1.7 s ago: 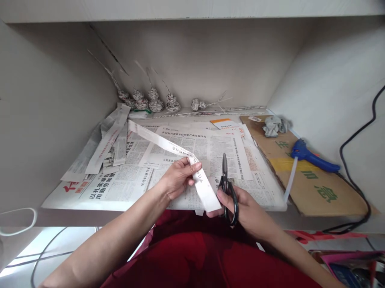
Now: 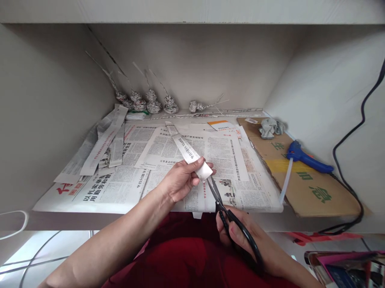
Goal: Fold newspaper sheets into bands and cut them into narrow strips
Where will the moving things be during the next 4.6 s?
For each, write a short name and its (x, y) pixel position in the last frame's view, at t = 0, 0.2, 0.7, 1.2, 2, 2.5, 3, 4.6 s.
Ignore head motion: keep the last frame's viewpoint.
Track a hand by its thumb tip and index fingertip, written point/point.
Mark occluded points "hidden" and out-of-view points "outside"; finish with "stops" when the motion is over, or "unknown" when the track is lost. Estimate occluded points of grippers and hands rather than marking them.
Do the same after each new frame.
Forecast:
black-handled scissors: (224, 211) (223, 208) (231, 205) (234, 210) (239, 212) (241, 213) (242, 214) hidden
long newspaper strip: (189, 152) (190, 155) (195, 160) (196, 161) (203, 167) (204, 166) (204, 167) (216, 186)
left hand: (203, 160)/(205, 162) (206, 164)/(208, 167) (218, 182)/(213, 179) (218, 183)/(215, 179) (219, 183)/(216, 177) (214, 177)/(216, 177) (213, 177)/(217, 175) (223, 186)/(226, 187)
right hand: (225, 220)/(226, 234) (228, 215)/(218, 229) (245, 200)/(220, 225) (237, 209)/(235, 237) (250, 206)/(232, 237) (247, 204)/(233, 235) (247, 205)/(233, 237) unknown

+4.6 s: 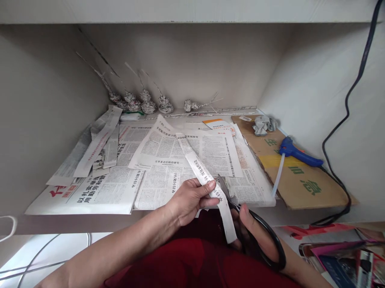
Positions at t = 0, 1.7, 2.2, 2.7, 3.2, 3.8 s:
black-handled scissors: hidden hidden (242, 208) (240, 210) (238, 213) (240, 218)
long newspaper strip: (209, 182) (220, 193) (220, 194) (218, 194) (215, 188) (213, 189)
left hand: (217, 183)/(220, 183) (215, 180)/(219, 182) (215, 182)/(219, 184) (208, 174)/(212, 176) (204, 171)/(206, 172) (203, 169)/(203, 174)

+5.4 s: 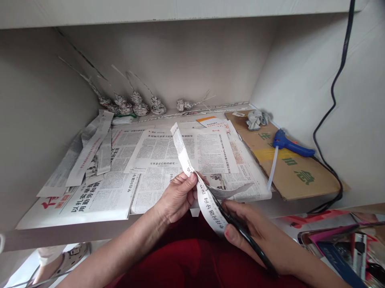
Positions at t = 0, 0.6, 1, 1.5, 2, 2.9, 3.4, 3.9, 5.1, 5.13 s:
long newspaper strip: (205, 197) (208, 197) (207, 197) (208, 197) (209, 201) (210, 200) (208, 204) (215, 204) (214, 212) (216, 212)

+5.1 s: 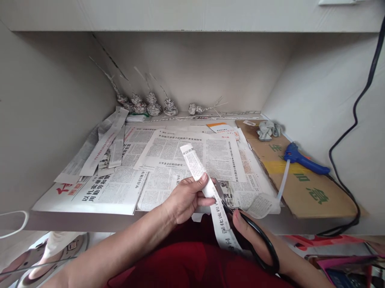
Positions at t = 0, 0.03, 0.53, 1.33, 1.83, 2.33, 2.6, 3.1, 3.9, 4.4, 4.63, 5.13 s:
black-handled scissors: (232, 213) (232, 211) (232, 207) (231, 207) (231, 212) (232, 209) (229, 211) (228, 207) (228, 209) (226, 214) (226, 217) (225, 218)
left hand: (206, 175)/(214, 181) (208, 176)/(215, 182) (209, 178)/(213, 182) (211, 180)/(213, 183) (207, 176)/(212, 179) (211, 180)/(213, 180) (205, 174)/(212, 176) (211, 179)/(214, 180) (214, 182)/(214, 181) (200, 170)/(208, 175) (195, 167)/(205, 172) (200, 168)/(208, 176)
right hand: (229, 213)/(214, 214) (229, 211)/(213, 212) (231, 207)/(212, 211) (230, 204)/(209, 201) (228, 212)/(220, 230) (228, 210)/(219, 228) (226, 210)/(224, 231) (225, 209)/(207, 213) (225, 212)/(217, 227) (227, 220)/(213, 218) (229, 224)/(214, 219) (221, 224)/(208, 224)

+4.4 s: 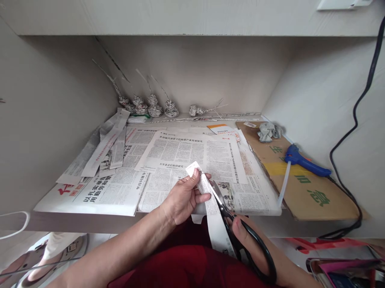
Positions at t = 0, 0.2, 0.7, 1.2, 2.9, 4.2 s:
black-handled scissors: (227, 216) (227, 219) (226, 220) (224, 208) (228, 208) (245, 177)
long newspaper strip: (217, 228) (216, 227) (215, 225) (217, 225) (221, 230) (106, 148)
left hand: (201, 172)/(209, 176) (196, 168)/(206, 174) (201, 170)/(209, 178) (208, 177)/(212, 180) (215, 187)/(216, 193) unknown
right hand: (228, 221)/(214, 219) (230, 226)/(215, 220) (222, 225)/(209, 226) (220, 210)/(210, 220) (225, 209)/(217, 224) (238, 180)/(240, 199)

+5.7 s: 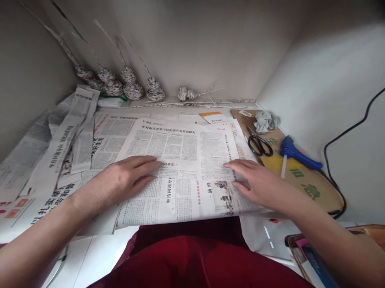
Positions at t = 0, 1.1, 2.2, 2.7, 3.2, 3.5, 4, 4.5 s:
newspaper sheet: (180, 147) (180, 149) (176, 160) (178, 156) (179, 157) (178, 156) (176, 156) (179, 156)
left hand: (153, 179)/(164, 165) (158, 171)/(174, 165) (135, 195)/(156, 182) (126, 180)/(129, 181) (125, 182)/(125, 184) (126, 176)/(118, 177) (125, 173)/(116, 173) (126, 176)/(115, 175)
right hand: (236, 179)/(225, 167) (228, 175)/(217, 165) (218, 187)/(207, 185) (224, 181)/(228, 184) (230, 180)/(233, 183) (225, 175)/(235, 180) (226, 172)/(235, 178) (230, 171)/(235, 179)

